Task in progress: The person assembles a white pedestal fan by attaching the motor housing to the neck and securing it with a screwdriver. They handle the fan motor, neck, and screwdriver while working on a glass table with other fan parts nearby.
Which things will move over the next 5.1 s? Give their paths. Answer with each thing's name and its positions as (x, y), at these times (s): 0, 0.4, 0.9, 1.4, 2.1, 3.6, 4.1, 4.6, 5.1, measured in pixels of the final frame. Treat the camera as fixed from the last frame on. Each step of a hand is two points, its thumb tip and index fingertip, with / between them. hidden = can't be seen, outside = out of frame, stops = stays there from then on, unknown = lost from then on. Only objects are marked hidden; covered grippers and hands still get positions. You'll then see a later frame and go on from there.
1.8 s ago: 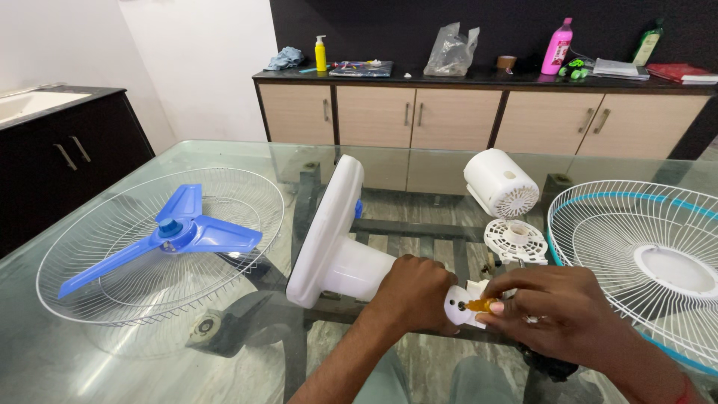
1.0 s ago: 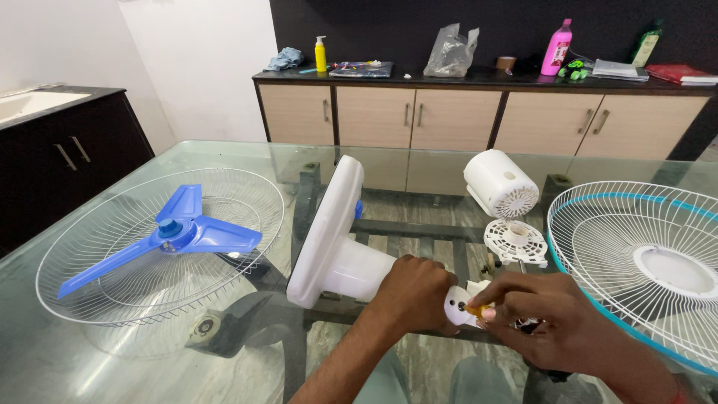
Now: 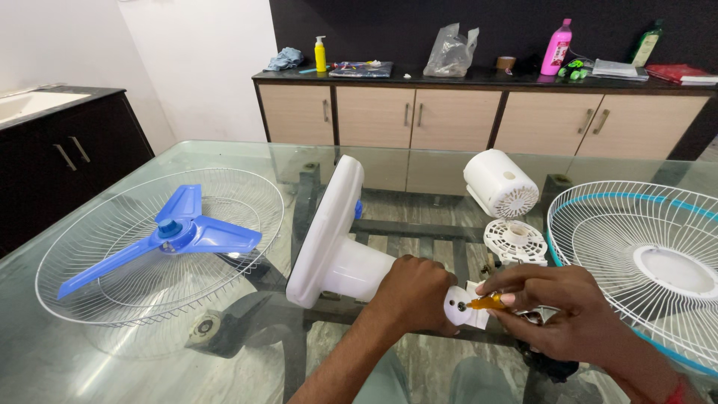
yellow-handled screwdriver: (485, 303) (483, 305) (479, 305) (484, 303) (483, 304) (488, 281) stops
right hand: (497, 317)/(518, 309) (500, 324)/(518, 318) (494, 322)/(497, 313) (497, 321)/(516, 316) (489, 317)/(515, 311) (499, 283)/(502, 256) (506, 275)/(496, 249) (503, 279)/(492, 261) (490, 298)/(503, 265)

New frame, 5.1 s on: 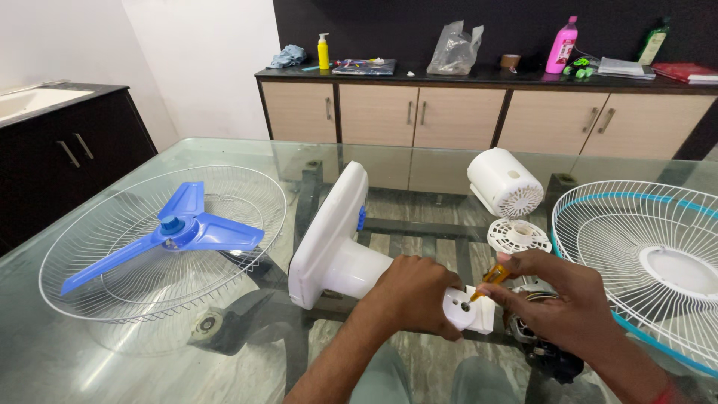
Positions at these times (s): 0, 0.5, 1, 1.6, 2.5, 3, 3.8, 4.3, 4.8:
yellow-handled screwdriver: (489, 282) (485, 287) (483, 290) (484, 288) (483, 293) (485, 294) (489, 299) (488, 302) (489, 305)
left hand: (451, 343)/(452, 297) (436, 340)/(437, 308) (438, 344)/(442, 310) stops
right hand: (492, 296)/(505, 263) (492, 288)/(505, 272) (501, 293)/(494, 270) (493, 297)/(495, 274) (489, 307)/(499, 279) (500, 305)/(503, 286) (497, 307)/(499, 285) (501, 317)/(496, 287) (511, 321)/(496, 295)

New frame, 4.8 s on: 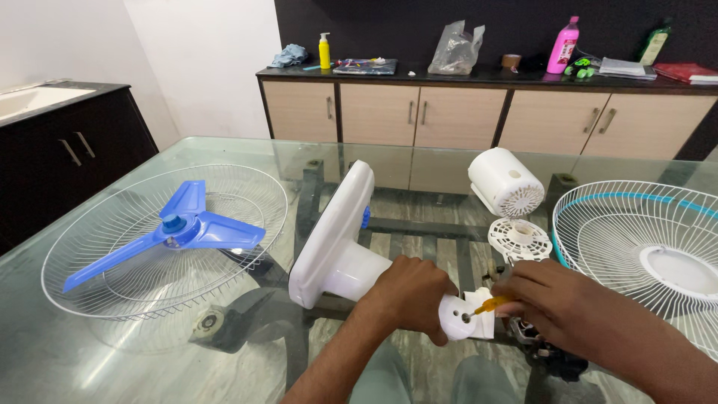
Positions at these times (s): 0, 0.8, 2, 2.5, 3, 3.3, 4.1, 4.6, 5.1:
yellow-handled screwdriver: (490, 305) (484, 318) (582, 269) (619, 324) (622, 351) (630, 351) stops
white plastic wing knob: hidden hidden (580, 328) (580, 328) (580, 328) (577, 329) (592, 294) (522, 277) (488, 278)
left hand: (435, 344)/(444, 309) (431, 348)/(440, 314) (439, 334)/(437, 295) (438, 332)/(437, 295) (435, 332)/(436, 296) (437, 333)/(440, 292) (437, 333)/(439, 293) (436, 328)/(434, 297) (435, 324)/(439, 284)
right hand: (512, 321)/(497, 295) (505, 326)/(483, 314) (595, 273)/(614, 277) (640, 347)/(656, 336) (626, 349)/(623, 321) (591, 341)/(585, 325) (592, 309)/(597, 293) (514, 289)/(513, 269) (500, 288)/(484, 268)

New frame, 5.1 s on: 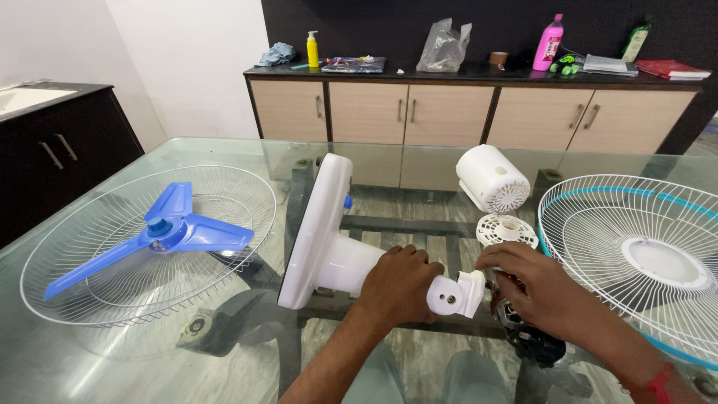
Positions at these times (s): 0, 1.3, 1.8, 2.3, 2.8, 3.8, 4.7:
white plastic wing knob: (480, 273) (446, 290) (452, 298) (445, 295) (446, 291) (442, 306) (445, 304)
left hand: (428, 319)/(432, 279) (429, 324)/(433, 279) (431, 322)/(434, 279) (433, 320)/(434, 279) (435, 323)/(433, 281) (429, 337)/(432, 286) (440, 339)/(446, 281)
right hand: (492, 282)/(476, 262) (462, 312)/(453, 292) (464, 323)/(447, 309) (452, 327)/(445, 304) (453, 317)/(450, 297) (445, 329)/(442, 298) (452, 325)/(453, 299)

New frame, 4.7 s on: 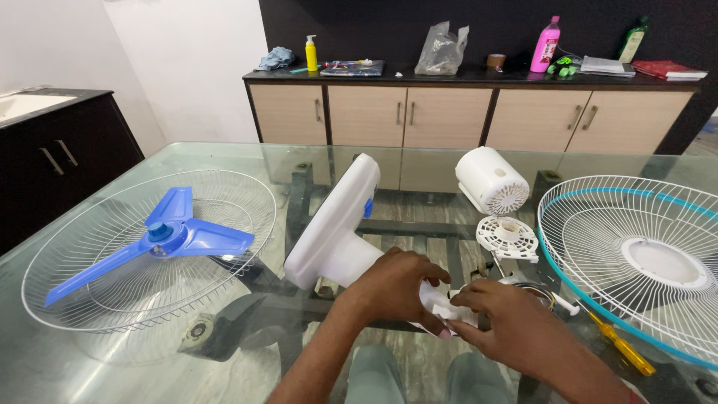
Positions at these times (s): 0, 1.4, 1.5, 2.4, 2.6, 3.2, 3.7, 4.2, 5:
white fan base with neck: (348, 257) (333, 285) (331, 287) (330, 265) (334, 264) (334, 260) (331, 269) stops
left hand: (441, 344)/(446, 286) (424, 337)/(407, 293) (422, 336)/(405, 291) (420, 329)/(412, 282) (423, 323)/(415, 280) (414, 312)/(415, 284) (396, 313)/(400, 283) (407, 317)/(406, 283) (407, 318)/(405, 281)
right hand: (453, 330)/(453, 304) (454, 330)/(446, 271) (453, 324)/(447, 273) (452, 324)/(447, 275) (453, 321)/(450, 276) (450, 316)/(444, 273) (451, 314)/(447, 275) (471, 319)/(460, 260) (449, 322)/(452, 290)

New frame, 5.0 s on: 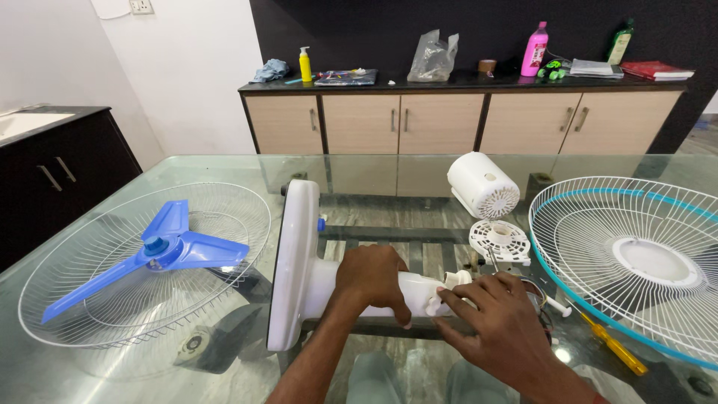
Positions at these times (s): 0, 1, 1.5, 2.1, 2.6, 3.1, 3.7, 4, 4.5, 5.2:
right hand: (442, 327)/(444, 295) (433, 334)/(435, 318) (442, 326)/(445, 300) (442, 327)/(448, 305) (432, 337)/(435, 316) (439, 330)/(448, 297) (426, 346)/(428, 313) (435, 336)/(441, 294) (429, 344)/(442, 318) (436, 334)/(446, 290)

